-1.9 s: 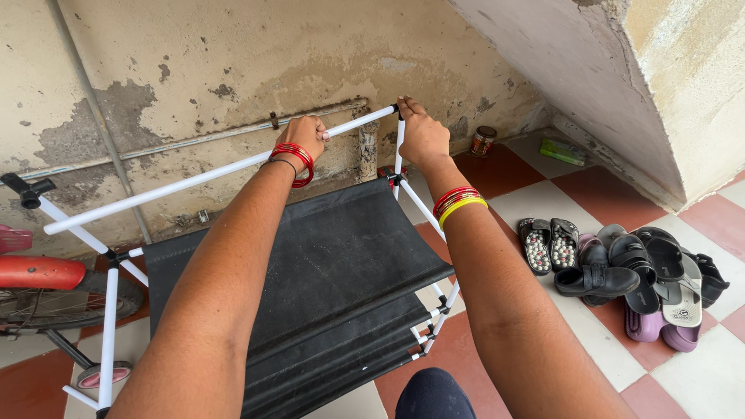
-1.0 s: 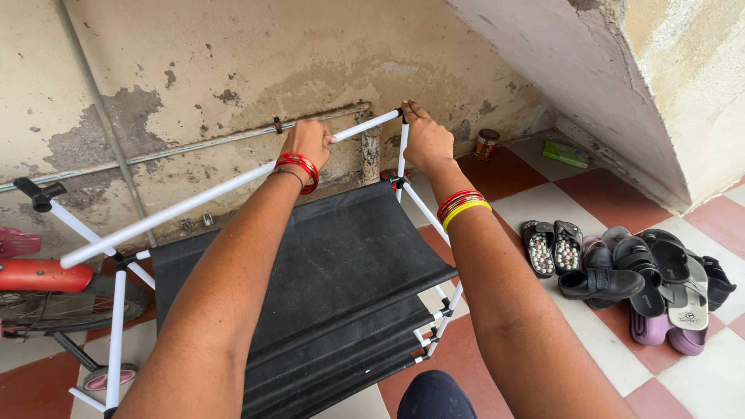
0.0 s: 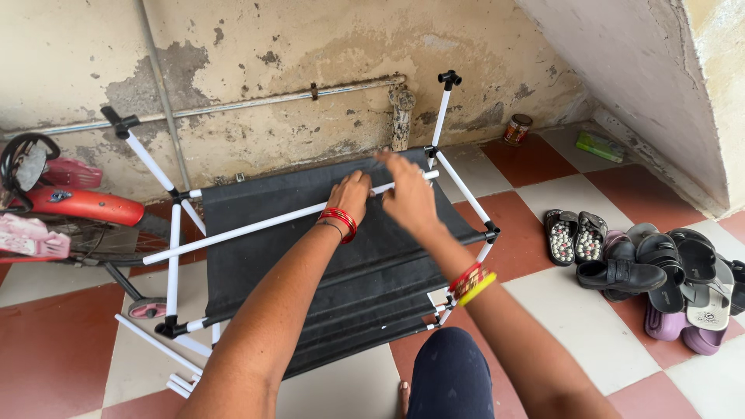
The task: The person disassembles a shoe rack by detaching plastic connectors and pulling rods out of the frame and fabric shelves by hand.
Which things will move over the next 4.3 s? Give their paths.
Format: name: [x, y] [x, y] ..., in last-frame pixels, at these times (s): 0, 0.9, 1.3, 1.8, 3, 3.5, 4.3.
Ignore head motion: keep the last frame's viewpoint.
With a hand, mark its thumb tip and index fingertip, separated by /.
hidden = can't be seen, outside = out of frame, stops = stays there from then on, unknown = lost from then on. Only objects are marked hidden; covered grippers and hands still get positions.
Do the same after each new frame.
long white rod: [291, 216] [311, 219] [307, 202] [309, 199] [270, 224] [186, 280] [198, 337]
left hand: [362, 195]/[369, 191] [327, 256]/[305, 231] [322, 237]/[298, 211] [319, 237]/[297, 211] [231, 259]/[238, 250] [132, 346]/[143, 317] [232, 358]/[237, 357]
right hand: [396, 192]/[380, 155] [347, 243]/[341, 213] [340, 226]/[332, 198] [337, 233]/[329, 197] [275, 263]/[275, 252] [228, 348]/[228, 331] [234, 382]/[229, 371]

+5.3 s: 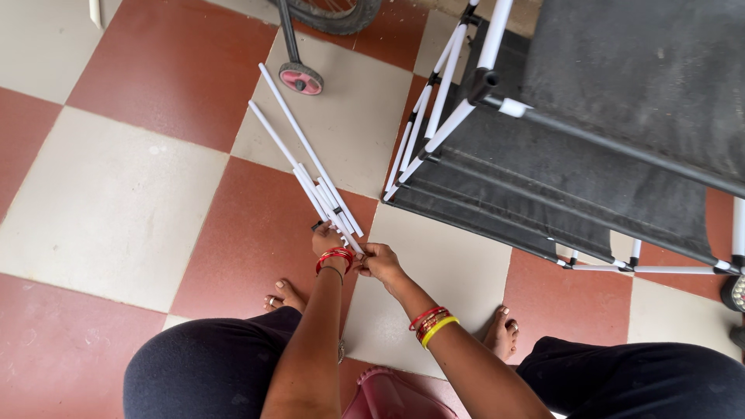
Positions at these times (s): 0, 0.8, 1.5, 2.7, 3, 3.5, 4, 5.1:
long white rod: [303, 173] [287, 156] [286, 175] stops
left hand: [331, 230]/[331, 223] [339, 243]/[335, 236] [336, 249]/[332, 239] [390, 202]/[395, 178] [437, 155]/[444, 127] [513, 60]/[542, 4] [505, 48]/outside [486, 64]/outside
right hand: [358, 253]/[353, 252] [346, 247]/[342, 235] [349, 257]/[345, 232] [420, 217]/[412, 183] [473, 175]/[473, 127] [583, 64]/[594, 4] outside outside

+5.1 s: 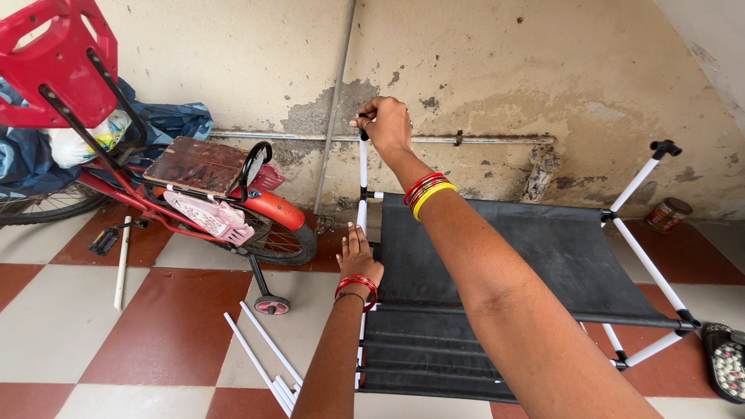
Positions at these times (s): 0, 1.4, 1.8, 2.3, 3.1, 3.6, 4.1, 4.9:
black plastic connector: [364, 126] [363, 125] [363, 121] [368, 125] [388, 238] [366, 303] [342, 357] [351, 399]
left hand: [367, 263]/[356, 224] [382, 261]/[356, 226] [382, 260]/[355, 225] [383, 260]/[354, 223] [372, 252]/[368, 239] [347, 309]/[351, 292] [336, 358]/[334, 344] [348, 410]/[342, 397]
right hand: [356, 123]/[362, 114] [360, 120]/[356, 113] [356, 116]/[363, 110] [364, 117]/[370, 113] [395, 248]/[388, 231] [379, 322]/[370, 303] [349, 385]/[343, 369] [359, 415]/[353, 407]

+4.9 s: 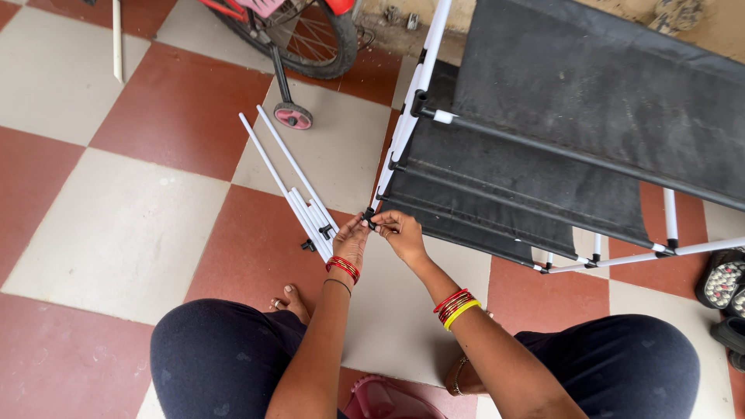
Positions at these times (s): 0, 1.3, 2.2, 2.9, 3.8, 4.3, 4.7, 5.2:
black plastic connector: [369, 218] [311, 237] [328, 235] stops
left hand: [365, 224]/[361, 213] [311, 240]/[308, 237] [338, 223]/[336, 217] [397, 189]/[396, 179] [541, 89]/[556, 83] [443, 69]/[436, 41] [439, 73]/[427, 62] [436, 69]/[428, 62]
right hand: [378, 228]/[374, 220] [338, 258]/[333, 240] [354, 230]/[348, 214] [421, 202]/[416, 185] [576, 113]/[582, 87] [530, 34]/[535, 13] outside outside

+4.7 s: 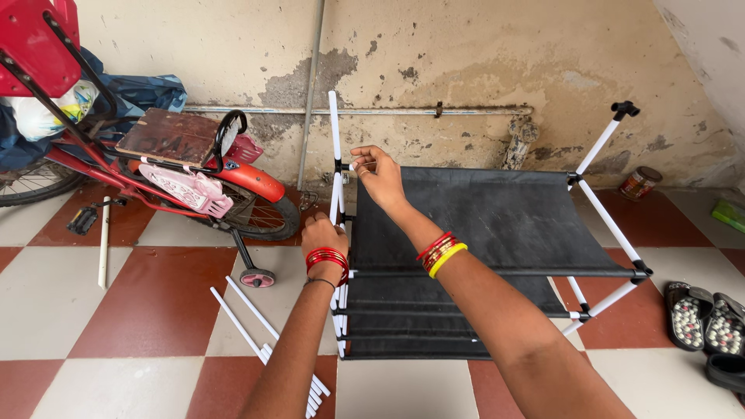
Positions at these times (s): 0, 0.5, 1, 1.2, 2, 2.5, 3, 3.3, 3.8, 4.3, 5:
right hand: [359, 167]/[355, 153] [334, 135]/[343, 119] [332, 128]/[340, 126] [333, 128]/[337, 124] [324, 104]/[336, 122] [318, 118]/[330, 126] [322, 115]/[341, 128] [329, 138]/[336, 132] [339, 142]/[342, 135] [332, 144]/[345, 141] [331, 140]/[345, 136]

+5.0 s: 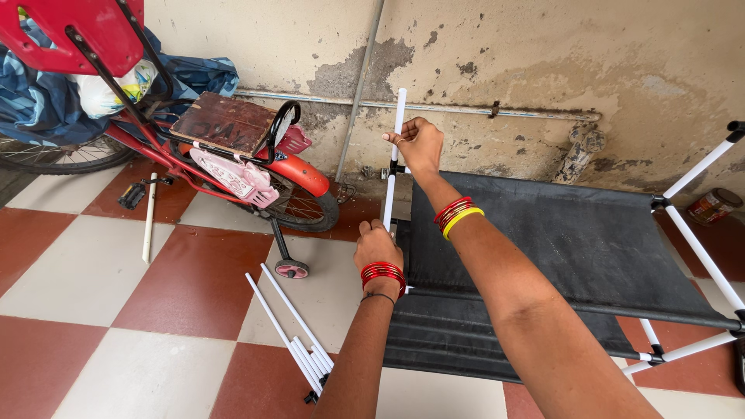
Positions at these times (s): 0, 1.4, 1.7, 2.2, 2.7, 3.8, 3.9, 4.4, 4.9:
short white rod: [398, 125] [397, 126] [396, 126] [401, 121] [406, 124] [383, 249] [374, 261] [348, 312] [346, 348]
left hand: [390, 242]/[381, 235] [390, 246]/[379, 234] [388, 248]/[378, 234] [390, 245]/[379, 234] [389, 228]/[374, 225] [385, 293]/[384, 290] [380, 303]/[379, 300] [367, 347]/[367, 345] [365, 380]/[366, 382]
right hand: [386, 136]/[400, 133] [401, 132]/[391, 121] [392, 130]/[389, 119] [398, 123]/[396, 112] [398, 130]/[404, 117] [383, 269]/[382, 247] [381, 289]/[381, 264] [379, 367]/[367, 343] [378, 392]/[365, 374]

